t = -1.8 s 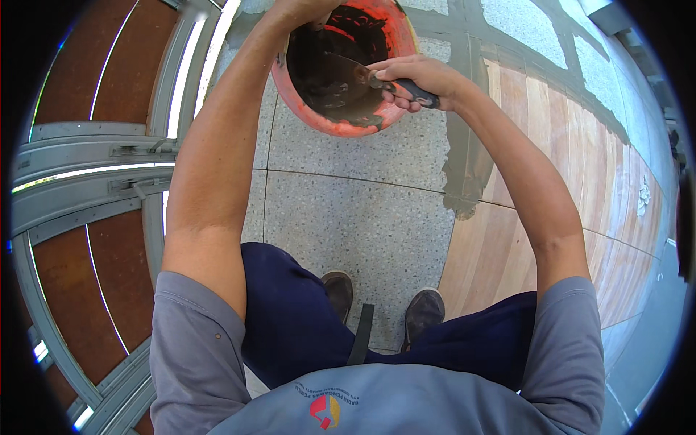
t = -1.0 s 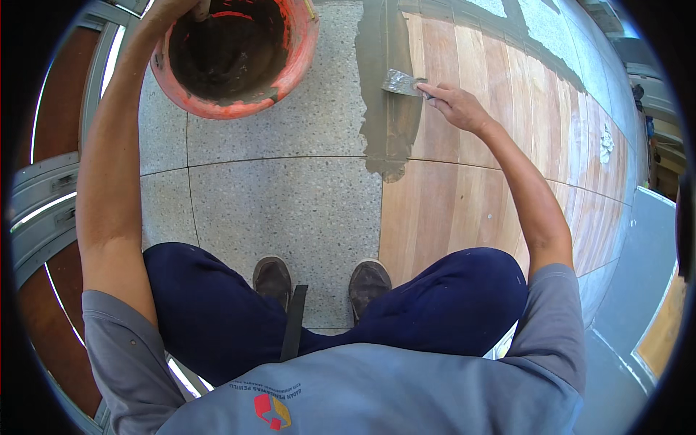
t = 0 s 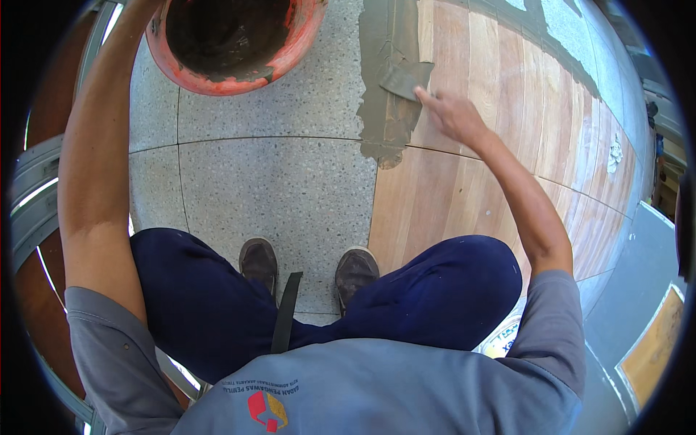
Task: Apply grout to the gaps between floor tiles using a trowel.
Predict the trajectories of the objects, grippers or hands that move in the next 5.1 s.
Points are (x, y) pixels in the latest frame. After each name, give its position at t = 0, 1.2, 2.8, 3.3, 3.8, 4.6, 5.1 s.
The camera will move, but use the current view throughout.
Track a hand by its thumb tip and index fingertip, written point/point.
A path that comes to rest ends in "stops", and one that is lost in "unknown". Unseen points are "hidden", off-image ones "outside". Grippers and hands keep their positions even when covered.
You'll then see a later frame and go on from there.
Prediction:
orange plastic bucket: (234, 28) (230, 21) hidden hidden (225, 33) (233, 13) (232, 18)
putty knife with black and orange handle: (419, 91) (406, 56) (402, 94) (398, 160) (405, 158) outside (387, 106)
right hand: (434, 105)/(418, 86) (417, 67)/(412, 56) (409, 118)/(405, 97) (410, 173)/(400, 152) (411, 168)/(411, 152) outside (395, 119)/(397, 119)

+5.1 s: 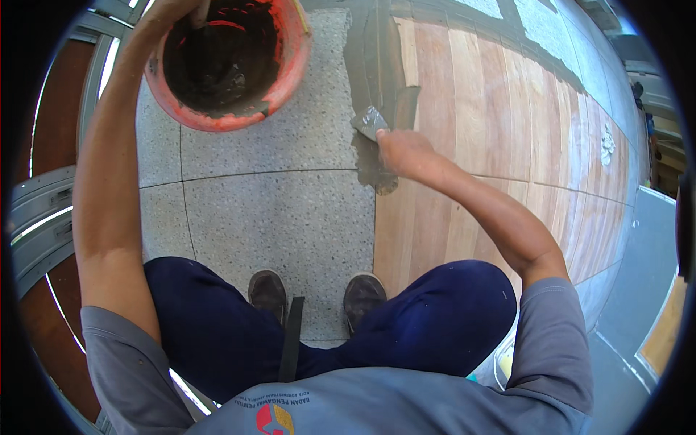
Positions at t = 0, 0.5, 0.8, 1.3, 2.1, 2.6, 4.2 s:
putty knife with black and orange handle: (380, 134) (395, 69) (382, 10) (394, 136) (402, 97) (395, 29) (407, 149)
left hand: outside outside outside outside/(195, 1) outside/(197, 1) outside outside
right hand: (388, 145)/(390, 145) (399, 78)/(399, 80) (383, 12)/(393, 17) (402, 154)/(400, 142) (407, 100)/(407, 94) (398, 40)/(404, 46) (421, 169)/(413, 151)

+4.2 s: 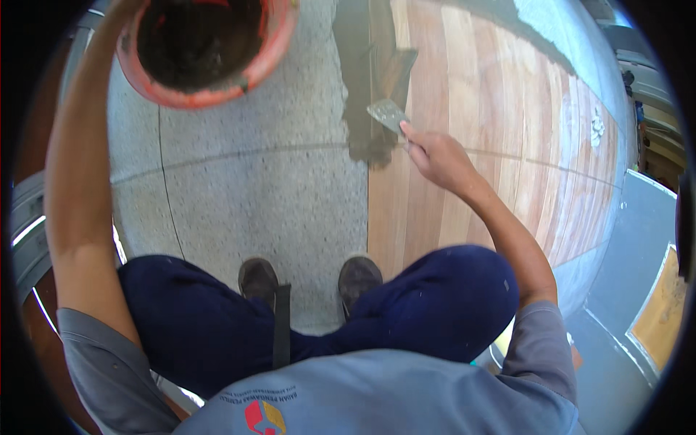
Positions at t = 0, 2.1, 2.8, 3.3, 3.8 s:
orange plastic bucket: (204, 39) (193, 38) (176, 33) (163, 46) (161, 73)
putty knife with black and orange handle: (400, 124) (386, 162) (367, 164) (370, 157) (348, 164)
wooden-handled trowel: hidden (155, 6) (133, 33) (114, 61) (121, 116)
left hand: outside outside (137, 0)/(132, 10) (110, 34)/(110, 40) (103, 97)/(120, 103)
right hand: (415, 144)/(407, 126) (397, 184)/(387, 162) (377, 180)/(375, 161) (372, 177)/(368, 156) (352, 187)/(347, 162)

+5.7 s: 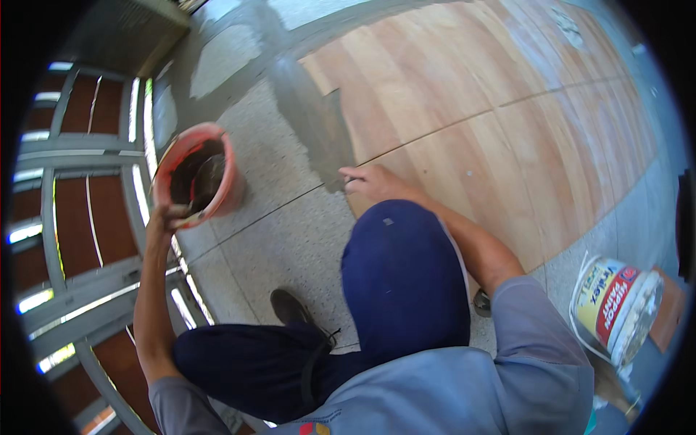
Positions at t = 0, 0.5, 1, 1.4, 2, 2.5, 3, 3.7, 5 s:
orange plastic bucket: (198, 176) (213, 165) (217, 187) (214, 191) (207, 196) (208, 194) (209, 193) (208, 188) (212, 182)
putty knife with black and orange handle: (345, 178) (329, 120) (239, 163) (239, 164) (238, 166) (240, 167) (242, 167) (236, 163) (248, 160)
wooden-handled trowel: (182, 211) (187, 180) (188, 194) (183, 191) (182, 192) (183, 191) (185, 188) (184, 186) (184, 181)
left hand: (164, 200)/(181, 206) (167, 162)/(169, 162) (178, 174)/(180, 174) (180, 171)/(180, 174) (176, 165)/(179, 158) (178, 162)/(180, 162) (178, 159)/(180, 152) (177, 157)/(180, 146) (181, 153)/(184, 151)
right hand: (349, 186)/(342, 171) (346, 129)/(345, 123) (250, 151)/(251, 152) (231, 165)/(235, 163) (234, 164)/(239, 161) (241, 158)/(245, 155) (239, 162)/(243, 160) (234, 162)/(244, 159) (258, 161)/(253, 151)

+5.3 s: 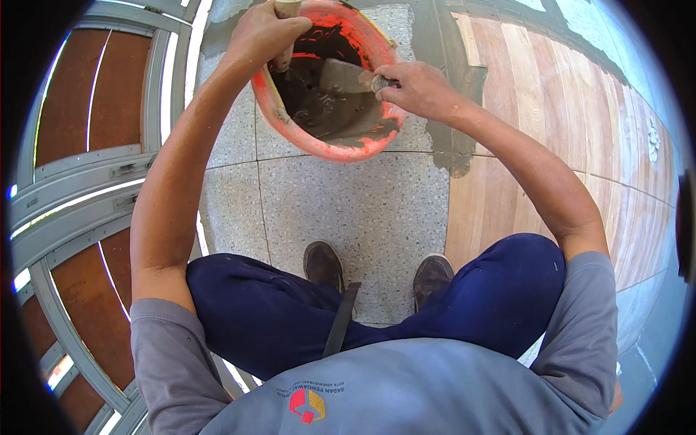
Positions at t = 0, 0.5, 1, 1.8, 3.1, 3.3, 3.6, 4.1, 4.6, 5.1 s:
orange plastic bucket: (328, 82) (329, 79) (319, 76) (329, 78) (303, 76) (303, 75) (307, 77) (307, 75) (316, 72) (323, 74)
putty knife with black and orange handle: (370, 80) (371, 86) (370, 88) (408, 109) (564, 184) (576, 179) (572, 177) (559, 180) (588, 195) (571, 179)
wooden-handled trowel: (281, 61) (280, 54) (273, 51) (281, 54) (263, 48) (263, 45) (266, 45) (267, 42) (277, 40) (287, 34)
left hand: (300, 24)/(302, 25) (298, 20)/(290, 29) (289, 22)/(285, 20) (300, 21)/(293, 24) (271, 18)/(264, 23) (273, 17)/(266, 21) (276, 16)/(269, 20) (279, 14)/(274, 18) (292, 10)/(286, 15) (303, 5)/(297, 13)
right hand: (385, 93)/(380, 79) (384, 108)/(381, 92) (381, 105)/(384, 103) (421, 117)/(404, 107) (555, 194)/(557, 190) (573, 186)/(573, 182) (570, 185)/(567, 182) (548, 191)/(551, 187) (584, 185)/(582, 191) (569, 173)/(570, 181)

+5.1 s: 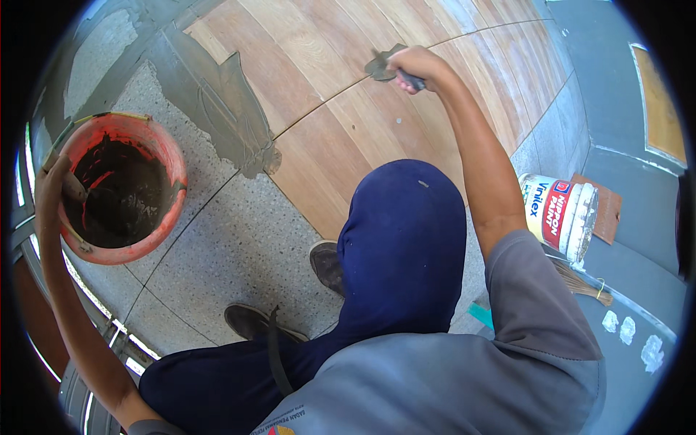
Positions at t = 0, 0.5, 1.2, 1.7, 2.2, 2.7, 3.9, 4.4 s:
putty knife with black and orange handle: (397, 71) (402, 88) (407, 68) (405, 70) (422, 64) (378, 101) (430, 72) (383, 83)
right hand: (392, 66)/(397, 73) (400, 82)/(401, 83) (405, 65)/(409, 71) (393, 68)/(396, 74) (419, 61)/(422, 68) (367, 85)/(373, 92) (420, 65)/(425, 72) (377, 73)/(375, 80)

